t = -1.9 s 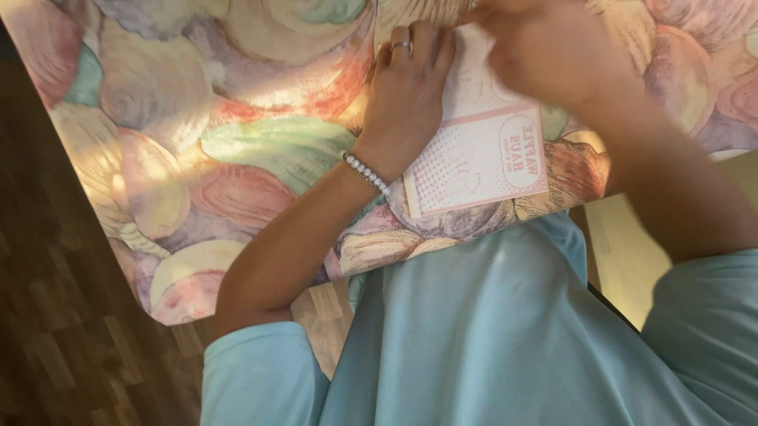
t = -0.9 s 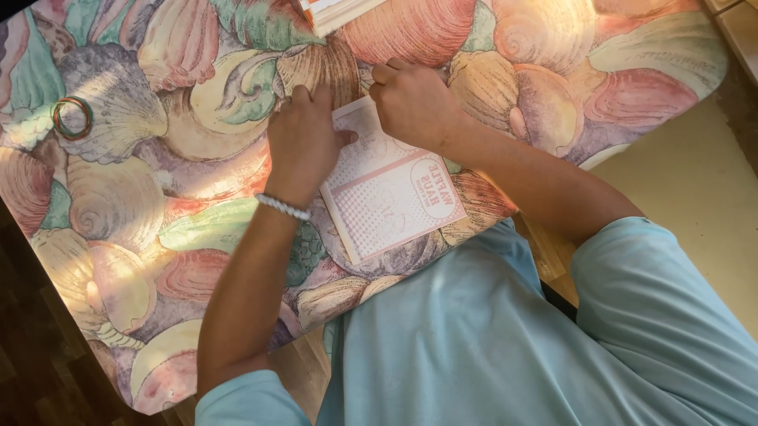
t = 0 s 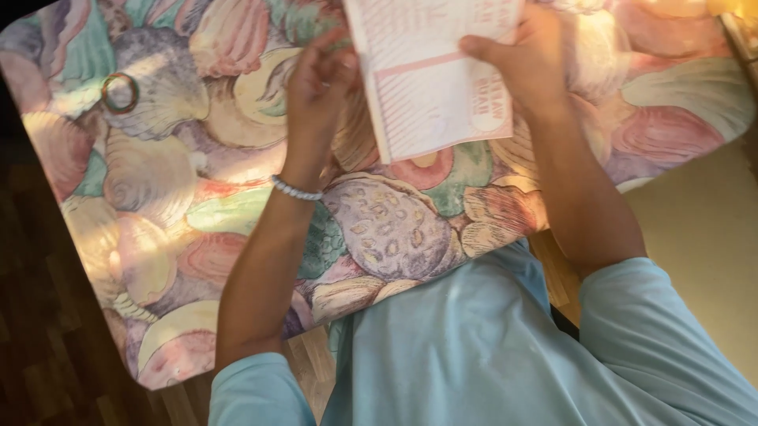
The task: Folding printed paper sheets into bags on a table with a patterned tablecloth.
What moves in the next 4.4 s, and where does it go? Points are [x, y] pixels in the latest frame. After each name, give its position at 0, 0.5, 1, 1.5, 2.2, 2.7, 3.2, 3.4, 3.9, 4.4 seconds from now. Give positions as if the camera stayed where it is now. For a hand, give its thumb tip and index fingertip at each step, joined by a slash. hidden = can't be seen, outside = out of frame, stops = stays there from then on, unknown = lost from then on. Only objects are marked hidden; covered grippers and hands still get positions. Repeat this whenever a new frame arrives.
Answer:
orange-printed Waffle Haus paper sheet: [436, 65] [433, 64] [424, 97] [405, 78] [446, 91] [443, 88] [447, 91] [418, 102] [390, 110] [405, 100]
left hand: [355, 60]/[343, 33] [363, 78]/[367, 63] [343, 73]/[349, 69] [336, 69]/[323, 60] [400, 93]/[391, 76] [396, 87]/[396, 69] [396, 91]/[403, 73] [369, 76]/[372, 57] [359, 76]/[367, 70] [356, 85]/[361, 72]
right hand: [460, 44]/[474, 18] [458, 43]/[473, 25] [452, 67]/[454, 61] [448, 60]/[447, 58] [436, 89]/[465, 76] [426, 89]/[454, 74] [423, 91]/[463, 79] [462, 83]/[479, 51] [423, 135]/[443, 115] [451, 90]/[470, 79]

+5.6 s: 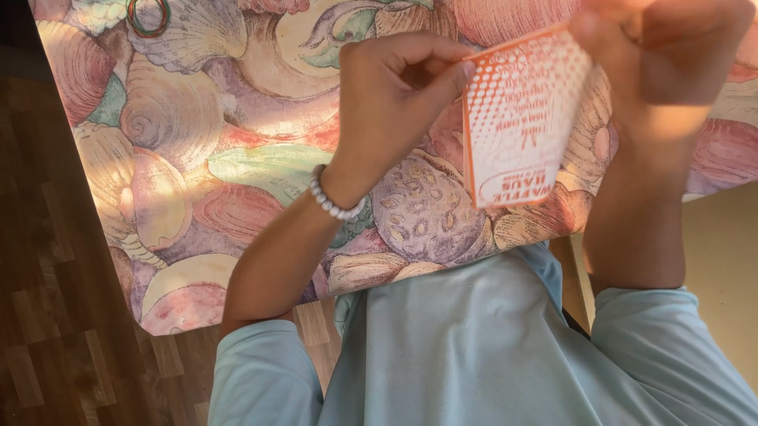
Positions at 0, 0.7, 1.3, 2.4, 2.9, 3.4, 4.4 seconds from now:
orange-printed Waffle Haus paper sheet: [521, 118] [490, 47] [495, 114] [500, 115] [500, 116] [499, 117] [493, 117]
left hand: [474, 64]/[478, 54] [425, 38]/[417, 43] [442, 143]/[444, 114] [445, 159]/[462, 123] [453, 164]/[460, 124] [453, 164]/[459, 125] [453, 162]/[455, 99]
right hand: [576, 15]/[661, 74] [457, 54]/[473, 76] [471, 160]/[463, 159] [530, 156]/[502, 152] [520, 136]/[509, 138] [545, 81]/[511, 66] [521, 122]/[510, 89]

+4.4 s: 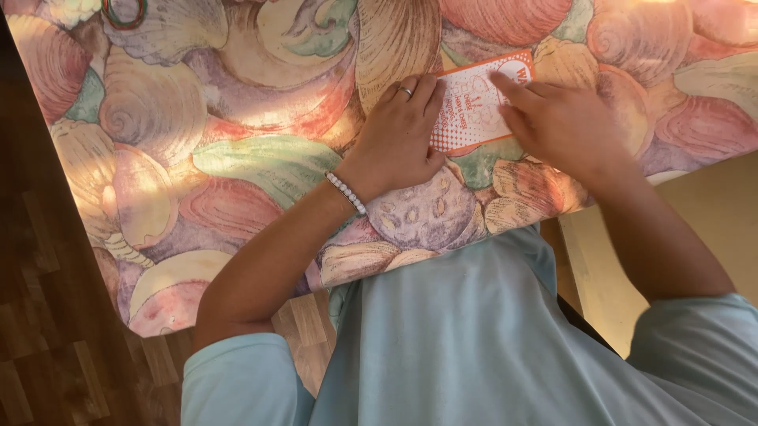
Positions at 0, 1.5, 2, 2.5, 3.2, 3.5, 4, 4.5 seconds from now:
orange-printed Waffle Haus paper sheet: [480, 104] [495, 105] [496, 111] [529, 24] hidden hidden hidden hidden
bunch of folded orange paper bags: hidden hidden hidden outside outside [529, 8] outside outside
left hand: [441, 150]/[441, 86] [493, 89]/[468, 83] [494, 95]/[472, 89] [507, 17]/[508, 40] [499, 31]/[491, 3] [494, 45]/[489, 5] [493, 44]/[495, 25] outside

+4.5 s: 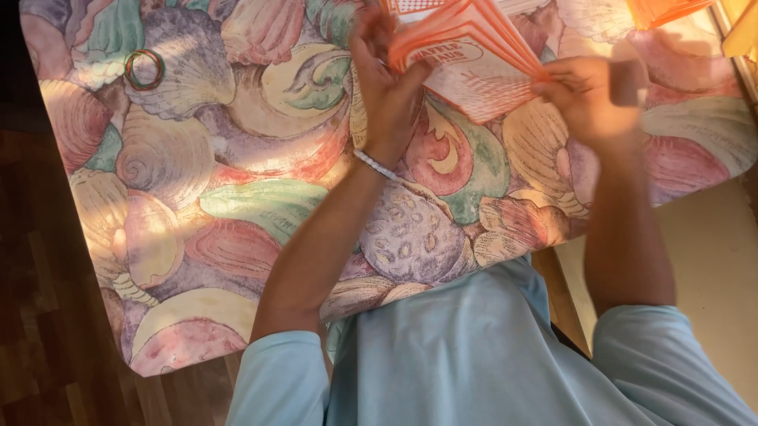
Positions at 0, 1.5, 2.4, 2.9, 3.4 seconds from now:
bunch of folded orange paper bags: [471, 59] [491, 94] hidden hidden outside
left hand: [436, 65]/[389, 18] [454, 57]/[452, 55] [356, 20]/[354, 3] [370, 12]/[366, 3] [434, 30]/[432, 11]
right hand: [534, 79]/[534, 76] [527, 102]/[524, 98] unknown

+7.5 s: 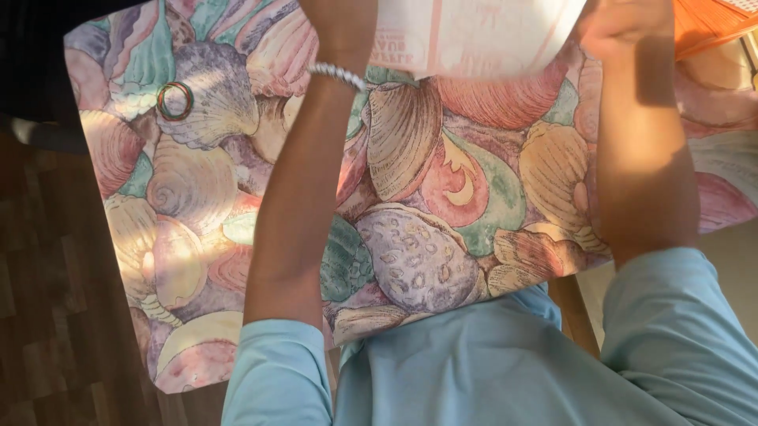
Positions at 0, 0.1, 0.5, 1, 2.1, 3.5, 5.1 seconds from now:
orange-printed Waffle Haus paper sheet: [468, 33] [460, 54] [428, 88] [429, 105] [433, 98] [432, 98] [424, 122]
left hand: outside outside [322, 91]/[308, 55] [349, 112]/[348, 124] [357, 122]/[355, 131] [353, 119]/[356, 120] [345, 123]/[354, 129]

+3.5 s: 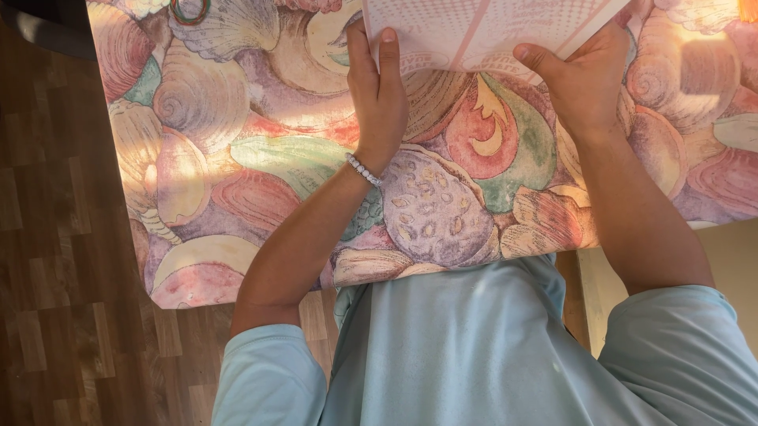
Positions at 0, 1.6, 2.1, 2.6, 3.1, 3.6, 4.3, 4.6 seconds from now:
orange-printed Waffle Haus paper sheet: [480, 26] [468, 50] [488, 157] [463, 147] [465, 146] [464, 146] stops
left hand: [388, 35]/[390, 41] [378, 40]/[387, 52] [387, 142]/[380, 116] [392, 88]/[396, 87] [383, 92]/[387, 101] [380, 94]/[383, 105] [383, 96]/[385, 102] [371, 100]/[380, 100]

